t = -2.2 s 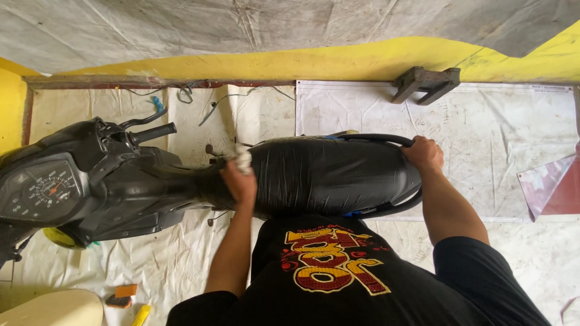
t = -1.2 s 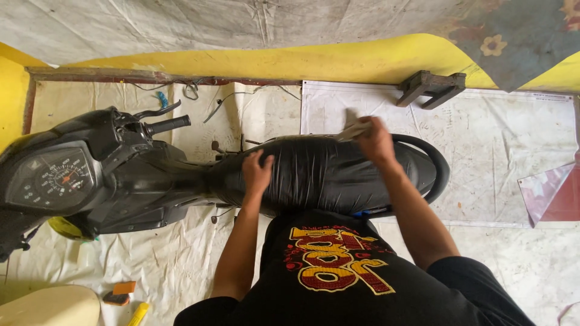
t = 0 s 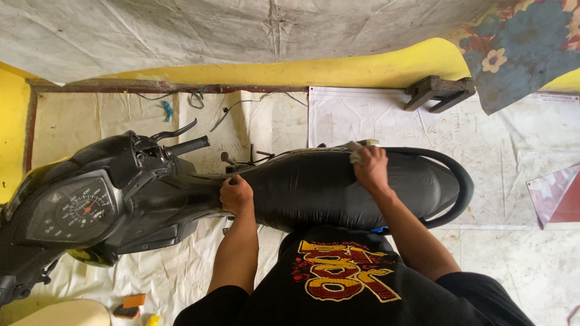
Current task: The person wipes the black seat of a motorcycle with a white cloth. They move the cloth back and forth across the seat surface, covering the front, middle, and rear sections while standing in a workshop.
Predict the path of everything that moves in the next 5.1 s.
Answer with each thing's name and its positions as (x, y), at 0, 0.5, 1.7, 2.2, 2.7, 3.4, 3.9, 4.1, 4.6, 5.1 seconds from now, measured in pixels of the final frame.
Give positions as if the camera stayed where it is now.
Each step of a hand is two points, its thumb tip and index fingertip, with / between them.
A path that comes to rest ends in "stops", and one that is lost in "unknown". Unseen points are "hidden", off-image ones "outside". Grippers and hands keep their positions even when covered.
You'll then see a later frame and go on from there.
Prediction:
white wiping cloth: (357, 152) (393, 155) (386, 181) (349, 209) (398, 175) (433, 166) (364, 176) (415, 161) (312, 187) (330, 157)
left hand: (236, 175)/(232, 180) (234, 173)/(231, 177) (231, 176)/(231, 180) (238, 178)/(224, 181) (248, 192)/(222, 198) (246, 186)/(224, 194) (243, 183)/(231, 193) (240, 184)/(232, 195) (222, 188)/(225, 195) (222, 184)/(226, 191)
right hand: (359, 160)/(359, 149) (403, 162)/(399, 150) (401, 190)/(394, 178) (363, 219)/(359, 205) (408, 186)/(408, 171) (440, 182)/(445, 167) (376, 185)/(383, 170) (422, 172)/(434, 164) (317, 195)/(323, 179) (340, 164)/(336, 153)

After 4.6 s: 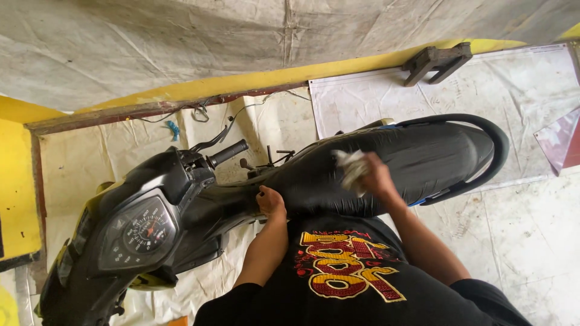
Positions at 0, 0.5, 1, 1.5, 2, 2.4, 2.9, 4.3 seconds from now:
white wiping cloth: (352, 168) (365, 135) (291, 179) (427, 133) (381, 160) (465, 138) (417, 142) (466, 145)
left hand: (260, 187)/(261, 194) (259, 183)/(262, 190) (258, 186)/(259, 190) (258, 186)/(260, 190) (280, 176)/(273, 171) (312, 170)/(304, 165) stops
right hand: (358, 174)/(362, 158) (376, 140)/(369, 130) (297, 185)/(287, 182) (439, 144)/(436, 130) (387, 175)/(374, 164) (478, 143)/(479, 131) (426, 152)/(419, 140) (466, 154)/(464, 144)

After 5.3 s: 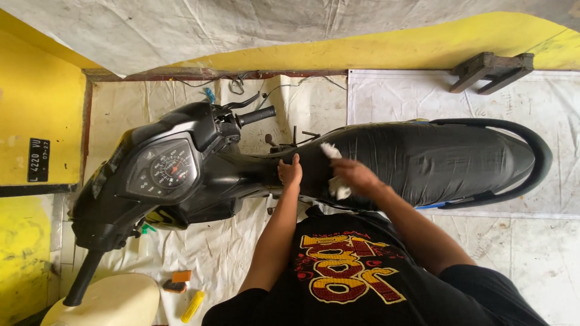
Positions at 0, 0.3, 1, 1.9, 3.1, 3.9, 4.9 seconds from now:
white wiping cloth: (336, 172) (404, 134) (320, 144) (321, 147) (488, 146) (464, 133) (389, 157)
left hand: (296, 154)/(280, 159) (292, 151)/(281, 159) (284, 150)/(282, 156) (283, 152)/(283, 155) (304, 168)/(286, 166) (323, 167)/(303, 165) (325, 168)/(303, 164)
right hand: (341, 178)/(334, 173) (408, 129)/(403, 130) (320, 153)/(314, 145) (330, 147)/(322, 143) (498, 149)/(502, 139) (471, 135)/(464, 125) (396, 171)/(384, 167)

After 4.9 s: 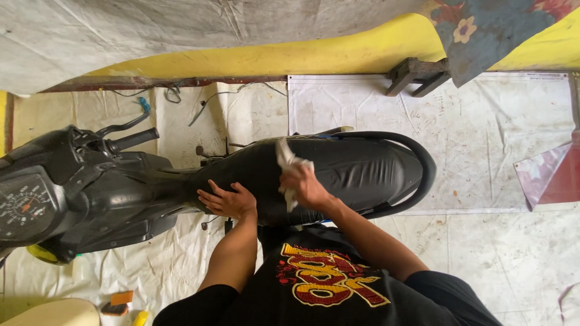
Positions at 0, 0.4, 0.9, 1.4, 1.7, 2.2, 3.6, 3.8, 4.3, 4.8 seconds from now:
white wiping cloth: (291, 169) (359, 158) (264, 192) (234, 194) (233, 195) (319, 182) (204, 201) (207, 201) (250, 212) (222, 213)
left hand: (232, 183)/(207, 181) (226, 184)/(203, 184) (232, 187)/(205, 187) (224, 175)/(203, 180) (224, 178)/(202, 179) (223, 183)/(203, 177) (210, 203)/(193, 205) (226, 203)/(202, 204) (266, 213)/(247, 214) (226, 208)/(212, 214)
right hand: (299, 182)/(285, 180) (366, 163)/(365, 157) (271, 210)/(261, 206) (240, 205)/(228, 196) (243, 209)/(229, 206) (334, 186)/(331, 180) (316, 151)/(321, 134) (313, 150)/(322, 133) (317, 146)/(326, 131) (317, 146)/(325, 132)

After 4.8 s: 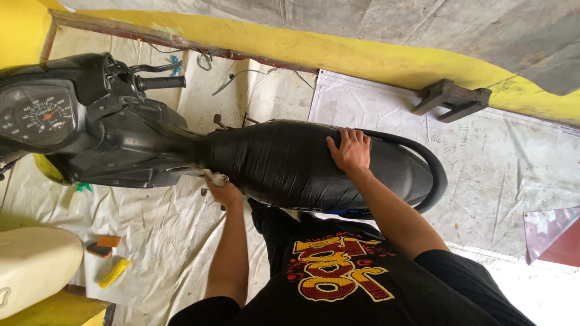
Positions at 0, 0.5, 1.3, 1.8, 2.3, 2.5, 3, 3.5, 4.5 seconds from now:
white wiping cloth: (215, 178) (228, 185) (243, 192) (253, 149) (376, 139) (372, 143) (266, 164) (363, 147) (328, 131)
left hand: (220, 174)/(205, 176) (238, 188)/(221, 188) (247, 193)/(235, 193) (251, 151)/(245, 146) (259, 150)/(265, 144) (216, 142)/(219, 134) (197, 122)/(186, 118) (227, 124)/(211, 129) (203, 117)/(205, 126)
right hand: (328, 139)/(341, 128) (328, 138)/(342, 128) (330, 137)/(342, 127) (315, 157)/(321, 138) (364, 141)/(369, 132) (356, 147)/(353, 139) (273, 181)/(269, 159) (361, 159)/(371, 149) (318, 132)/(329, 121)

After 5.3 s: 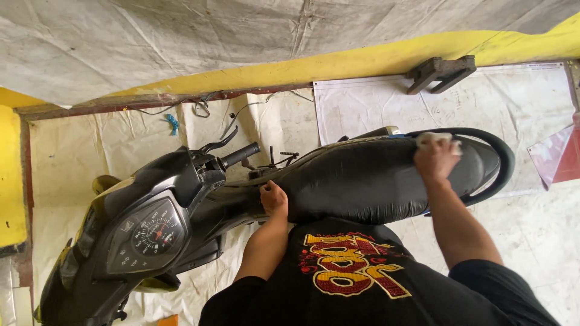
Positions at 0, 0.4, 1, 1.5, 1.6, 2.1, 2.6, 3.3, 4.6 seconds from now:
white wiping cloth: (435, 141) (318, 181) (482, 175) (453, 178) (463, 176) (456, 154) (446, 160) (468, 159) (451, 163)
left hand: (268, 181)/(269, 186) (267, 182)/(268, 185) (276, 202)/(264, 200) (320, 182)/(292, 181) (321, 183)/(294, 180) (322, 186)/(298, 182) (317, 186)/(300, 182) (313, 188)/(302, 183) (310, 191)/(299, 186)
right hand: (422, 149)/(429, 138) (317, 205)/(309, 199) (481, 177)/(490, 177) (435, 199)/(438, 189) (456, 198)/(462, 189) (452, 166)/(451, 160) (455, 169)/(454, 164) (465, 164)/(470, 154) (447, 182)/(449, 168)

